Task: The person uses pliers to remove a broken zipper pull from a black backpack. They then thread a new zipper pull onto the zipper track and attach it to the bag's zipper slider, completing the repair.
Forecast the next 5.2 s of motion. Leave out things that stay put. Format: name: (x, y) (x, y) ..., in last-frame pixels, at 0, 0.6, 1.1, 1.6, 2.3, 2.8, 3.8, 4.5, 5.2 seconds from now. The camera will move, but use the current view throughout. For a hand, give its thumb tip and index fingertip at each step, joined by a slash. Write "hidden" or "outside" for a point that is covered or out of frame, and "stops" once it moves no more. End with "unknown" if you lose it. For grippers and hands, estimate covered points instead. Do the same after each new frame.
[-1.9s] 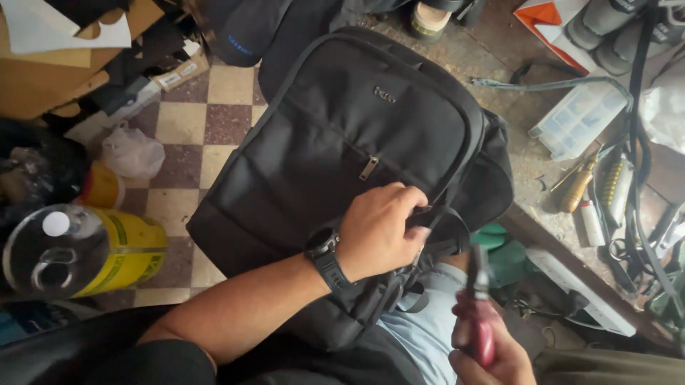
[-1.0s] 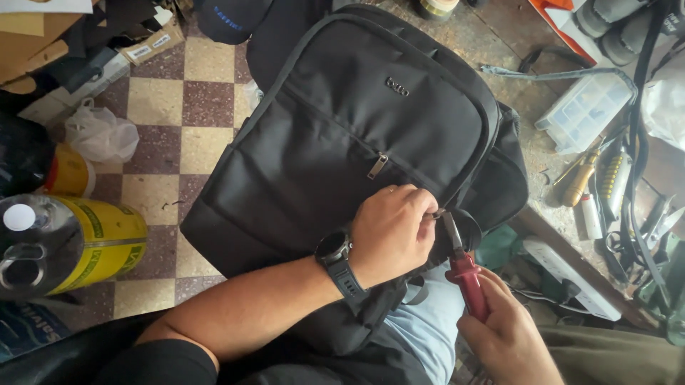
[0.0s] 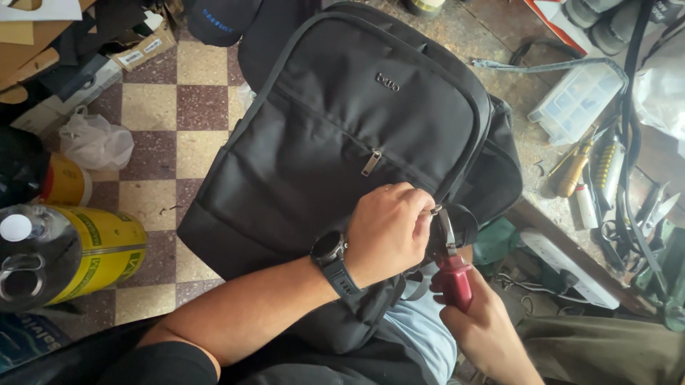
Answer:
black backpack: (338, 168) (339, 166) (339, 165) (340, 166) (340, 164) (342, 164) (352, 177) stops
red-handled pliers: (453, 267) (452, 267) (455, 268) (456, 265) (456, 265) (447, 263) (450, 266) (449, 296) (434, 284)
left hand: (424, 215)/(425, 214) (425, 215)/(428, 212) (425, 201)/(429, 207) (428, 200)/(431, 206) (420, 202)/(432, 209) (435, 196)/(448, 209) (457, 193)/(456, 196) (440, 186)/(443, 195) (444, 185)/(447, 190)
right hand: (449, 312)/(436, 278) (443, 303)/(433, 275) (458, 318)/(439, 277) (465, 314)/(454, 253) (462, 310)/(453, 291) (457, 314)/(457, 248) (447, 314)/(469, 250) (446, 354)/(430, 281) (443, 337)/(402, 256)

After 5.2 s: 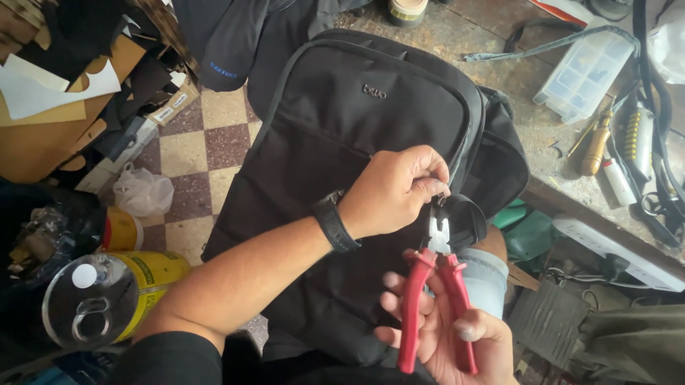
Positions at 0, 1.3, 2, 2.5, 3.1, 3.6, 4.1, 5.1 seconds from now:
black backpack: (351, 184) (347, 185) (351, 184) (346, 178) (346, 181) (343, 188) (352, 205) (360, 191)
red-handled pliers: (437, 280) (432, 278) (447, 299) (548, 165) (543, 134) stops
left hand: (439, 182)/(442, 186) (428, 186)/(435, 192) (430, 185)/(437, 189) (438, 192)/(443, 194) (430, 197)/(436, 195) (432, 191)/(437, 198) (459, 154)/(458, 158) (490, 101)/(486, 107)
right hand: (454, 333)/(408, 257) (439, 327)/(405, 258) (470, 363)/(412, 276) (534, 206)/(565, 156) (464, 192)/(463, 176) (423, 223)/(450, 238) (429, 213)/(465, 247) (470, 172)/(462, 178)

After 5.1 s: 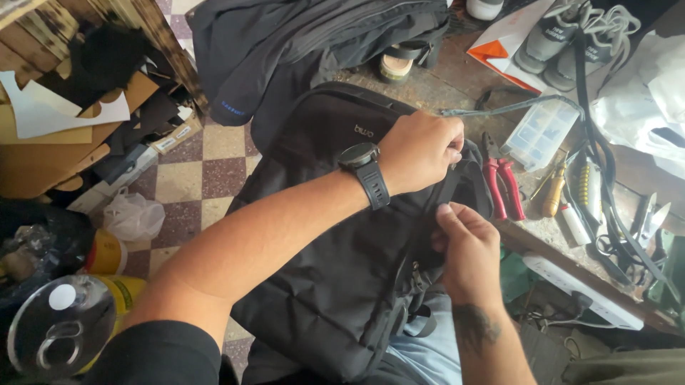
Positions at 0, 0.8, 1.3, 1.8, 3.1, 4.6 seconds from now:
left hand: (457, 148)/(454, 153) (448, 172)/(447, 172) (446, 177)/(447, 183) (442, 170)/(451, 174) (396, 274)/(396, 280) (395, 281)/(393, 281)
right hand: (443, 207)/(436, 212) (474, 163)/(455, 170) (445, 151)/(454, 159) (449, 155)/(445, 165) (450, 141)/(453, 146) (395, 289)/(407, 313)

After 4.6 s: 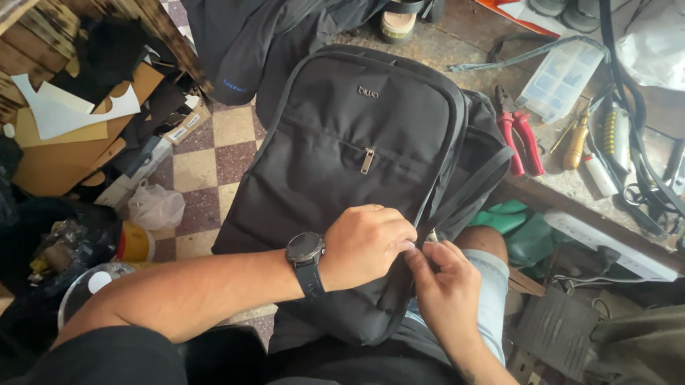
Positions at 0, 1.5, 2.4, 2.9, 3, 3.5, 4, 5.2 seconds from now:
black backpack: (345, 184) (350, 188) (349, 192) (349, 192) (345, 193) (356, 195) (340, 188) (308, 210)
left hand: (408, 242)/(406, 242) (470, 44)/(463, 48) (471, 46)/(465, 47) (479, 57)/(466, 60) (471, 60)/(461, 63) (408, 32)/(394, 38) outside/(281, 4) (275, 58)/outside
right hand: (409, 251)/(423, 274) (444, 180)/(449, 167) (457, 150)/(453, 148) (457, 96)/(463, 94) (456, 84)/(460, 89) (456, 104)/(455, 107) (485, 132)/(484, 126) (291, 40)/(299, 39)

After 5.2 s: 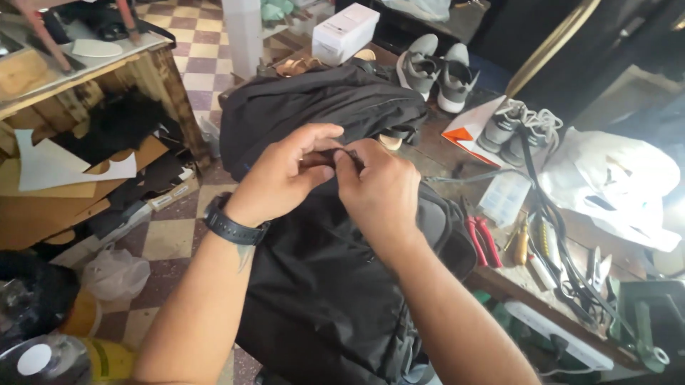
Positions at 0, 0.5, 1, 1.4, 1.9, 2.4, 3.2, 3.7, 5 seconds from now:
black backpack: (337, 278) (343, 270) (344, 262) (343, 264) (357, 275) (359, 280) (358, 264) (350, 268) (381, 280)
left hand: (330, 167)/(340, 134) (332, 164)/(336, 137) (315, 146)/(315, 131) (331, 153)/(348, 129) (468, 229)/(465, 227) (447, 185)/(449, 183) (358, 131)/(365, 132) (317, 130)/(320, 131) (373, 210)/(369, 210)
right hand: (342, 157)/(346, 157) (388, 162)/(385, 169) (477, 207)/(483, 227) (476, 231)/(469, 232) (471, 241)/(473, 227) (445, 222)/(444, 225) (467, 237)/(460, 243) (469, 215)/(452, 212) (531, 201)/(523, 204)

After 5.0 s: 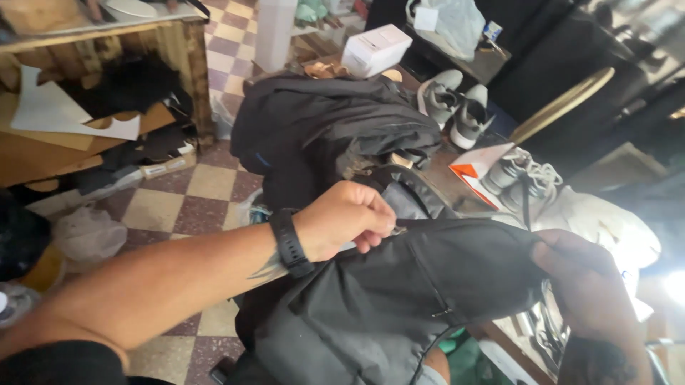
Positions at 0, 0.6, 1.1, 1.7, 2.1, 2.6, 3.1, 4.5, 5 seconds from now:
black backpack: (380, 294) (389, 303) (385, 309) (372, 317) (368, 314) (372, 304) (371, 306) (392, 300) (368, 296)
left hand: (390, 225)/(386, 224) (345, 262)/(348, 259) (357, 262)/(354, 242) (477, 237)/(476, 238) (466, 236)/(463, 234) (467, 214)/(473, 205) (462, 214)/(468, 200) (424, 182)/(433, 175) (334, 241)/(335, 242)
right hand: (537, 247)/(528, 249) (538, 248)/(531, 248) (536, 253)/(534, 244) (520, 260)/(515, 252) (505, 248)/(502, 242) (491, 241)/(487, 238) (488, 243)/(484, 241) (533, 278)/(521, 273) (438, 279)/(439, 265)

